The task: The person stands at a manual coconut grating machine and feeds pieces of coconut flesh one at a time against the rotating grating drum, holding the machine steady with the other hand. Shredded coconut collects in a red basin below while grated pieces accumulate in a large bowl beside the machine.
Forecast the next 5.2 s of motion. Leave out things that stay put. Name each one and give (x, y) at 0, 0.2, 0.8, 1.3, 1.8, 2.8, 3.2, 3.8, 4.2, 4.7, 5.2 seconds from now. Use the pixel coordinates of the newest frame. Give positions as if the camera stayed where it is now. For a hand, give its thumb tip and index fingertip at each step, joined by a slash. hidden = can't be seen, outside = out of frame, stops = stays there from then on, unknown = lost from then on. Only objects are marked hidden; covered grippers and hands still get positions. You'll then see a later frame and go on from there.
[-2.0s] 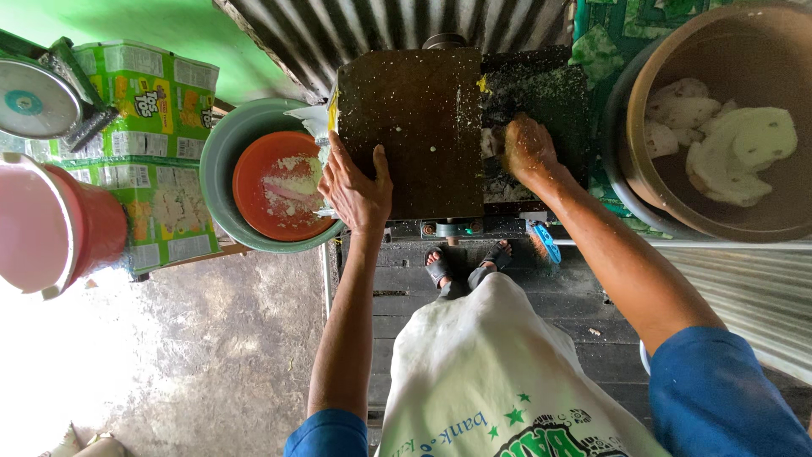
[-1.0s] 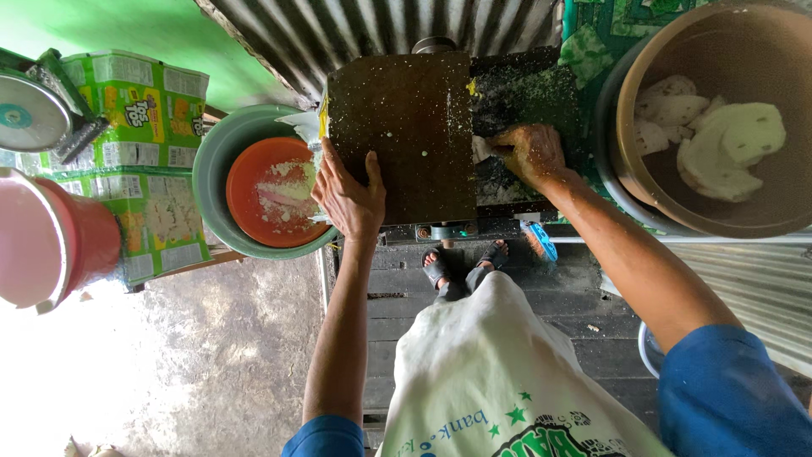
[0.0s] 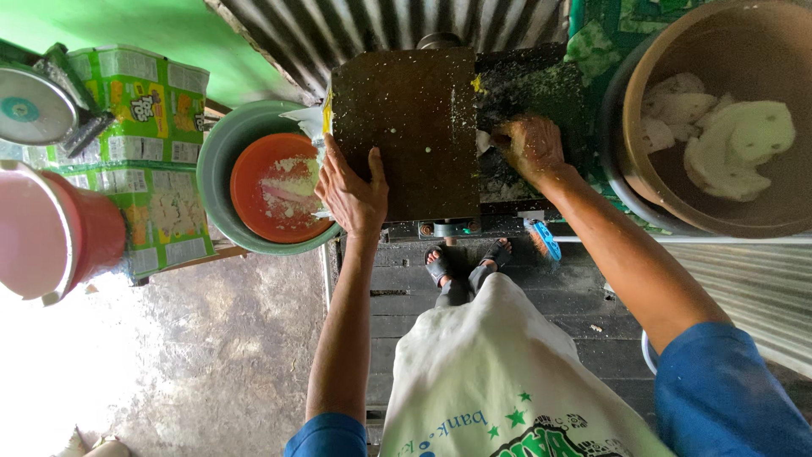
white coconut wedge: (656, 135) (656, 135) (656, 135) (656, 135) (656, 135) (661, 111) (566, 134) (488, 154) (487, 153) stops
left hand: (375, 148)/(320, 134) (375, 149)/(319, 133) (374, 149)/(318, 135) (373, 148)/(317, 135) (365, 150)/(307, 137) (358, 154)/(310, 141) (362, 152)/(314, 139) (370, 147)/(321, 134) stops
right hand: (496, 141)/(493, 135) (498, 147)/(490, 141) (496, 150)/(487, 145) (492, 151)/(483, 146) (488, 141)/(479, 134) (663, 115)/(672, 95) (586, 152)/(576, 111) (497, 164)/(502, 155) (490, 162)/(492, 146) (500, 159)/(488, 148) (508, 158)/(493, 145)

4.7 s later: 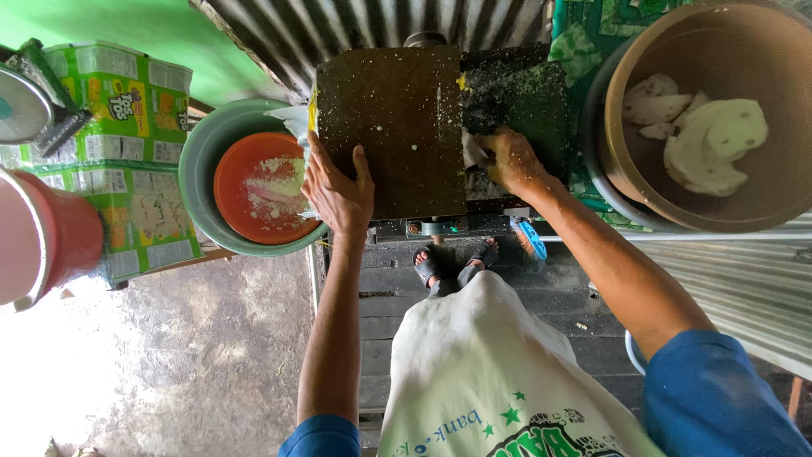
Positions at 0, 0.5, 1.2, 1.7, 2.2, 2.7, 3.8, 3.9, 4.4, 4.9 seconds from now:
large curved coconut piece: (735, 128) (735, 128) (735, 128) (735, 128) (735, 128) (735, 128) (703, 134) (702, 132) (702, 119) (731, 98)
left hand: (358, 145)/(302, 131) (359, 147)/(299, 131) (358, 145)/(296, 131) (358, 147)/(298, 131) (355, 146)/(294, 131) (345, 144)/(283, 130) (320, 156)/(277, 145) (319, 157)/(278, 146) stops
right hand: (486, 158)/(475, 148) (494, 158)/(479, 145) (485, 145)/(476, 136) (479, 142)/(483, 132) (482, 138)/(474, 141) (473, 143)/(471, 148) (716, 144)/(695, 119) (709, 151)/(693, 113) (712, 120)/(715, 106) (736, 118)/(757, 85)

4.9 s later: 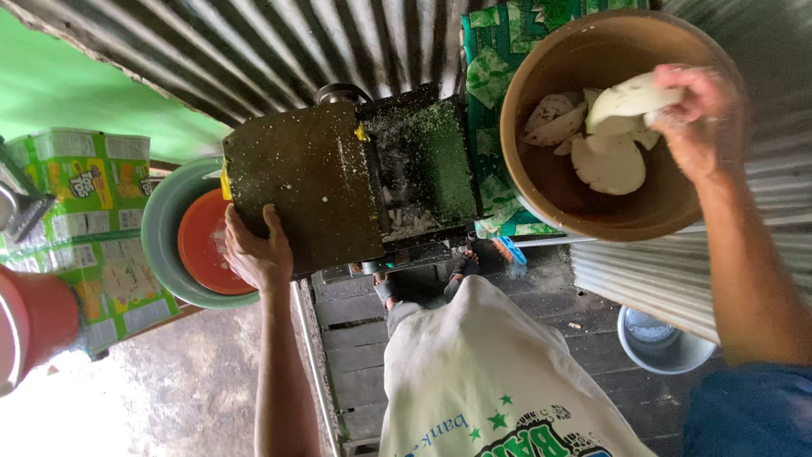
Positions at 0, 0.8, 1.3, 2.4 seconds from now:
large curved coconut piece: (631, 103) (585, 108) (388, 230) (292, 223)
rounded white coconut fragment: hidden hidden (456, 214) (426, 158)
left hand: (268, 206)/(229, 204) (380, 182)/(340, 151) (383, 219)/(401, 197) (278, 228)/(283, 203)
right hand: (651, 116)/(661, 84) (653, 117)/(684, 69) (468, 227)/(436, 174) (443, 155)/(437, 144)

